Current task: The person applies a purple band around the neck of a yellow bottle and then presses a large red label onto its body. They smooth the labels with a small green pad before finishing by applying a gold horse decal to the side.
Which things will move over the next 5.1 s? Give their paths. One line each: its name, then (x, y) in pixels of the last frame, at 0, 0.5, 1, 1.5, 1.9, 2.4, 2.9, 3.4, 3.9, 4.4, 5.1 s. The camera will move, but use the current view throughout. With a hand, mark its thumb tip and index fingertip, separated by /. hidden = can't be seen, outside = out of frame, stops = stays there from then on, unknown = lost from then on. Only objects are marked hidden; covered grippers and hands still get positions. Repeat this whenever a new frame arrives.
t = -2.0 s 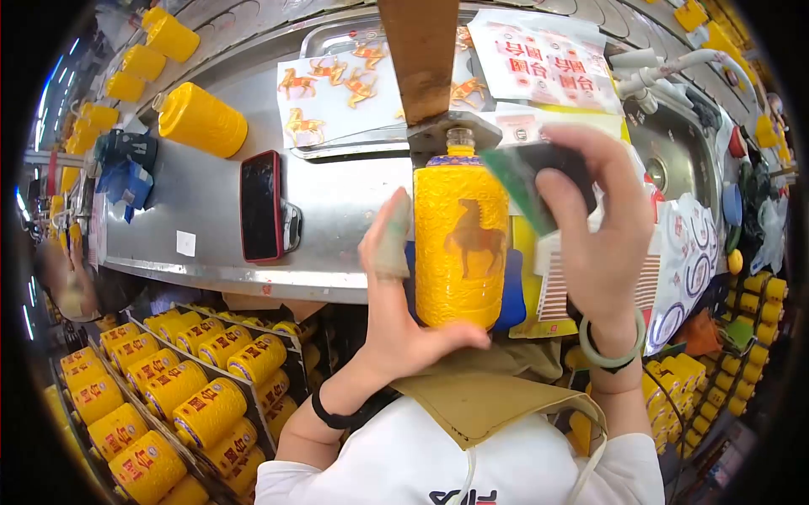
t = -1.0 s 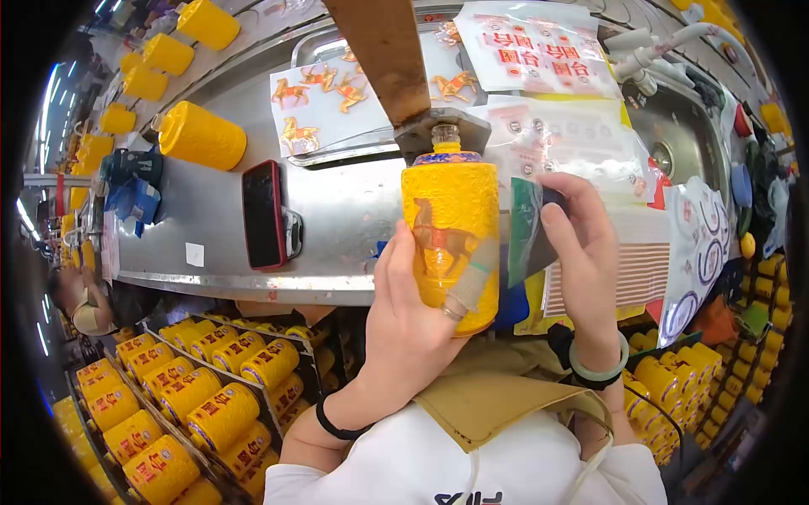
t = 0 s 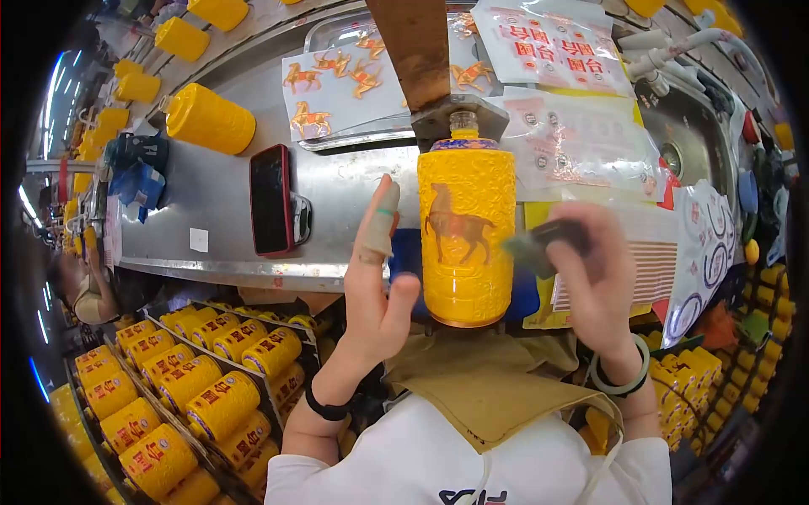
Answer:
green and black squeegee pad: (541, 247) (542, 217) (537, 216) (542, 212) (551, 210) (543, 217) (539, 220) (539, 220) (541, 220) (541, 226) (481, 214)
left hand: (430, 286)/(389, 187) (444, 218)/(424, 163) (449, 221)/(422, 160) (458, 233)/(423, 161) (440, 219)/(430, 170) (448, 213)/(429, 165) (460, 211)/(425, 154) (460, 202)/(429, 153) (400, 195)/(418, 154) (442, 223)/(419, 160) (445, 373)/(397, 211)
right hand: (553, 245)/(552, 212) (493, 218)/(514, 168) (486, 219)/(510, 167) (501, 210)/(516, 166) (530, 195)/(516, 166) (503, 217)/(515, 169) (490, 221)/(512, 163) (490, 220)/(512, 164) (495, 217)/(512, 166) (502, 217)/(515, 164) (498, 278)/(472, 265)

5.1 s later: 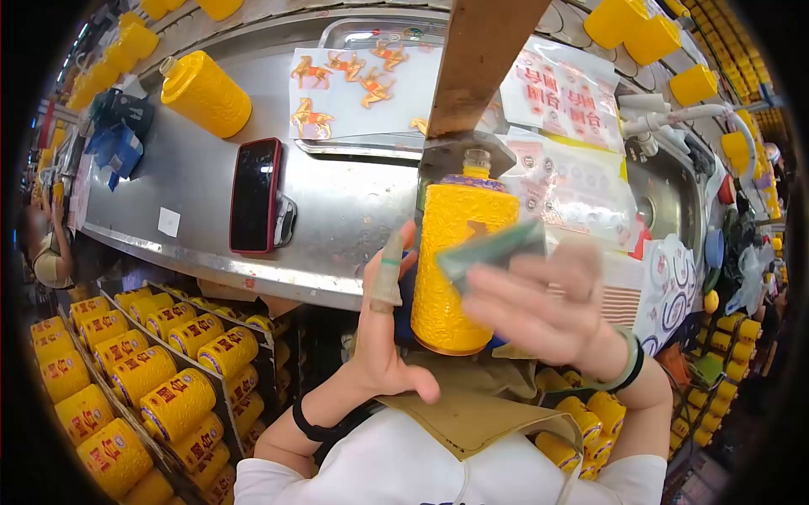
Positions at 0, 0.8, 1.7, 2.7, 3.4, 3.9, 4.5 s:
green and black squeegee pad: (490, 252) (481, 338) (556, 251) (567, 268) (657, 173) (658, 207) (519, 335)
left hand: (443, 397)/(399, 233) (466, 356)/(441, 248) (455, 323)/(445, 252) (458, 326)/(441, 257) (466, 323)/(415, 240) (469, 321)/(442, 245) (458, 327)/(423, 239)
right hand: (495, 312)/(480, 300) (490, 364)/(481, 362) (571, 246)/(586, 218) (580, 268)/(581, 240) (653, 179)/(657, 171) (638, 204)/(645, 200) (471, 324)/(479, 314)

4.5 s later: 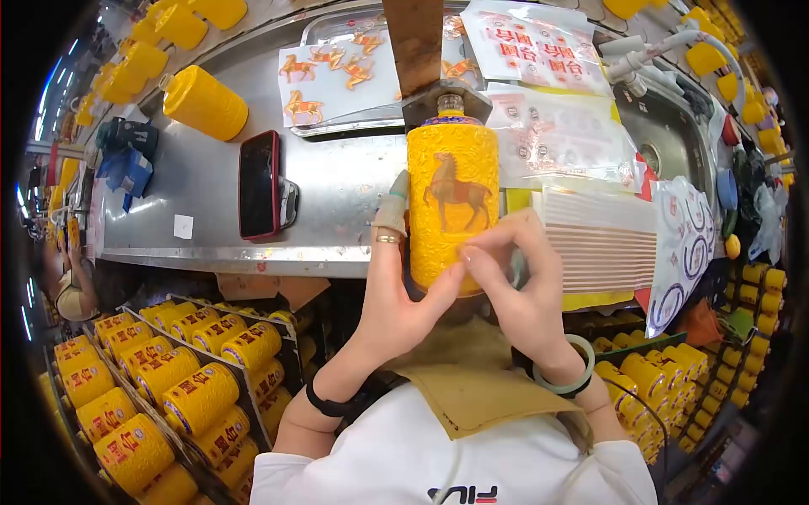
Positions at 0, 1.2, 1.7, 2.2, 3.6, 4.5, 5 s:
green and black squeegee pad: (518, 268) (527, 262) (525, 257) (526, 254) (529, 255) (525, 257) (518, 207)
left hand: (455, 269)/(407, 184) (441, 252)/(400, 179) unknown
right hand: (466, 261)/(472, 249) (474, 254)/(499, 245) (474, 252)/(496, 243) (477, 246)/(496, 242) (482, 247)/(496, 239) (471, 256)/(495, 240) (531, 220)/(534, 175)

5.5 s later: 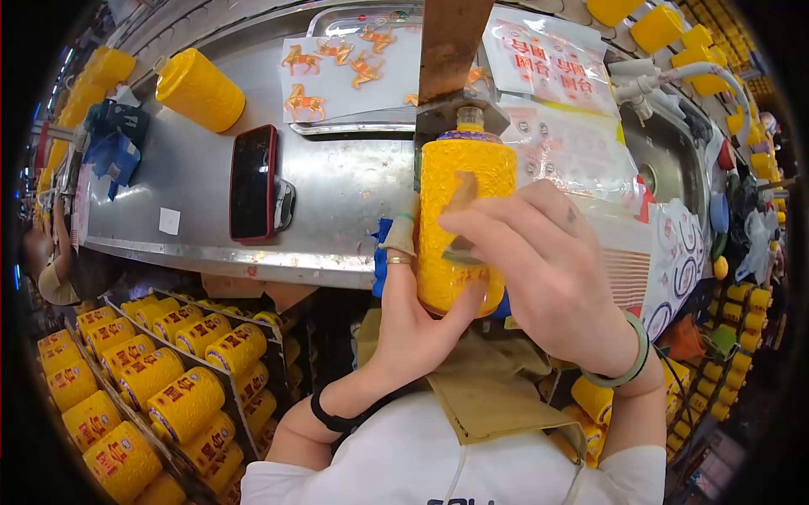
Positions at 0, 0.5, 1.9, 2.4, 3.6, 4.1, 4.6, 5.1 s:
green and black squeegee pad: (463, 250) (513, 299) (540, 286) (464, 303) (529, 245) (528, 236) (525, 227) (521, 216)
left hand: (480, 283)/(432, 206) (484, 338)/(433, 253) (455, 300)/(448, 268) (451, 295)/(421, 237) (479, 297)/(488, 253) (468, 295)/(447, 226) (470, 310)/(423, 215) (476, 303)/(453, 207)
right hand: (492, 254)/(464, 221) (531, 280)/(535, 256) (558, 264)/(560, 255) (482, 282)/(484, 274) (557, 220)/(553, 214) (540, 216)/(547, 211) (492, 127)/(471, 80) (534, 201)/(542, 181)

